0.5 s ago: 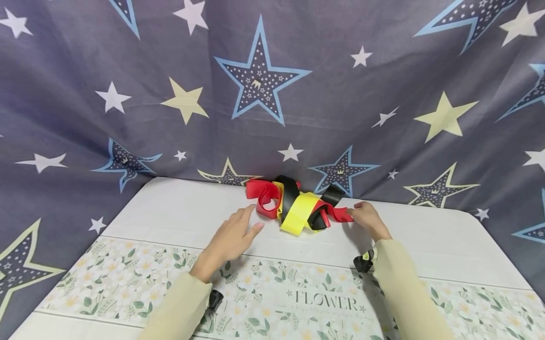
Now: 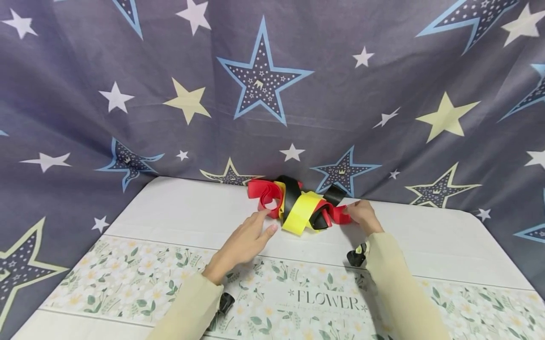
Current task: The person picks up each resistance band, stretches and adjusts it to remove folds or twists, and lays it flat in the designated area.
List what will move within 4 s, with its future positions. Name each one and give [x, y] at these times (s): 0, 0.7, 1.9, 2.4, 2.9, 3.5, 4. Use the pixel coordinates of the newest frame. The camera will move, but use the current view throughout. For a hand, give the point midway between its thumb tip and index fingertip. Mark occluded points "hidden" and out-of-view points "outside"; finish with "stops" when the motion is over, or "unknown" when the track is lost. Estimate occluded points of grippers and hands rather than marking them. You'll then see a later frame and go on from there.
red resistance band: [333, 212] [325, 201] [296, 236] [308, 209] [324, 191] [328, 187] [305, 192]
left hand: [269, 218] [285, 220] [280, 238] [296, 199] [318, 161] [326, 145] [300, 138]
right hand: [340, 212] [325, 193] [295, 256] [304, 224] [311, 216] [313, 220] [302, 226]

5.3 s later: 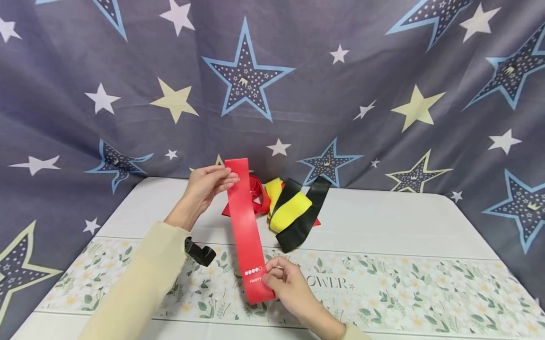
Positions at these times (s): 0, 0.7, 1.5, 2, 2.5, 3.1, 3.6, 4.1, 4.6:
red resistance band: [245, 230] [229, 248] [199, 263] [193, 263] [196, 263] [189, 245] stops
left hand: [226, 167] [212, 189] [198, 209] [197, 211] [197, 209] [209, 201] [226, 203] [233, 204] [251, 199]
right hand: [257, 274] [226, 297] [190, 315] unknown

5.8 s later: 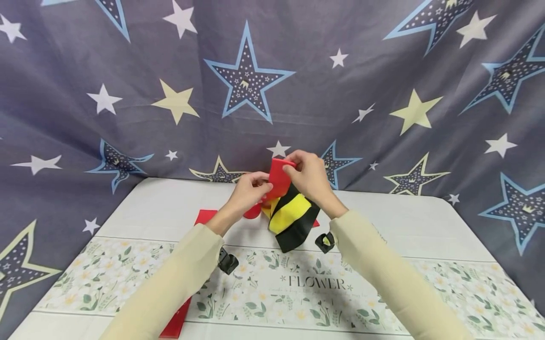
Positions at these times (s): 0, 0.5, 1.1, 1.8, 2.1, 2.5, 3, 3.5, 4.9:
red resistance band: [276, 184] [282, 174] [290, 174] [300, 206] [303, 201] [305, 190] [303, 185] [291, 195] [232, 252]
left hand: [268, 182] [272, 186] [279, 193] [289, 182] [300, 188] [297, 195] [288, 204] [273, 228] [221, 281]
right hand: [279, 164] [283, 146] [291, 146] [299, 180] [307, 181] [315, 163] [315, 135] [301, 134] [236, 181]

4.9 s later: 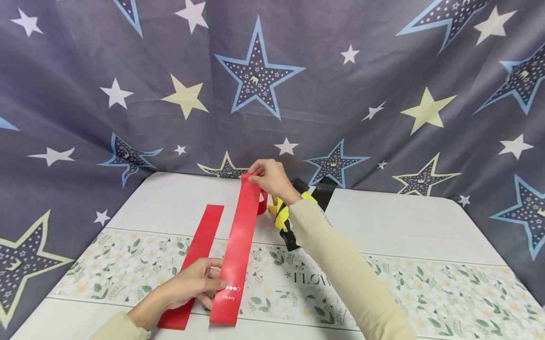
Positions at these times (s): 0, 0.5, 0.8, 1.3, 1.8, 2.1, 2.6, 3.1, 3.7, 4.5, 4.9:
red resistance band: [238, 247] [227, 258] stops
red resistance band: [262, 202] [262, 202] [262, 202] [262, 202] [262, 202] [246, 187] [249, 187] [252, 186] [252, 182] [255, 180] [258, 177]
left hand: [228, 276] [213, 290] [208, 294] [207, 292] [208, 291] [206, 290] [209, 268] [224, 236] [237, 195] [242, 187] [249, 179]
right hand: [244, 177] [233, 193] [233, 202] [238, 204] [241, 200] [249, 194] [249, 201] [258, 194] stops

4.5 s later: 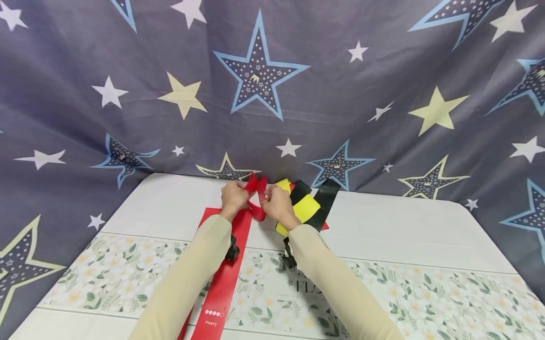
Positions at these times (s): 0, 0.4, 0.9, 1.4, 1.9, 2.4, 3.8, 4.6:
red resistance band: [257, 194] [260, 190] [276, 197] [287, 200] [285, 190] [286, 180] [308, 185] [315, 189]
left hand: [242, 190] [249, 182] [268, 191] [280, 211] [280, 228] [284, 219] [280, 205] [298, 190]
right hand: [260, 198] [262, 197] [280, 177] [296, 191] [300, 177] [301, 161] [320, 171] [336, 167]

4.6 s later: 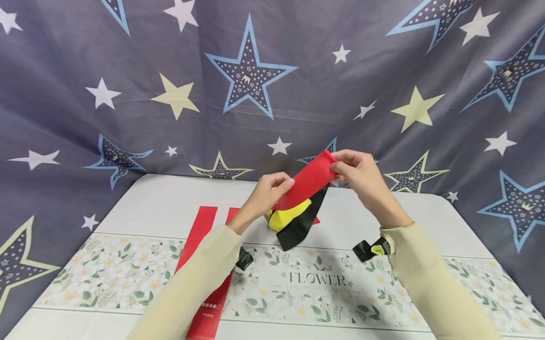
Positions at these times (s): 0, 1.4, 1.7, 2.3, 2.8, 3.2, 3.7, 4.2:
red resistance band: [305, 183] [288, 193] [280, 204] [253, 233] [246, 258] [253, 267] [254, 270] [253, 272]
left hand: [289, 185] [275, 221] [268, 233] [241, 275] [227, 300] [229, 308] [235, 316] [233, 319]
right hand: [324, 162] [298, 134] [286, 141] [257, 169] [248, 196] [258, 207] [257, 208] [260, 198]

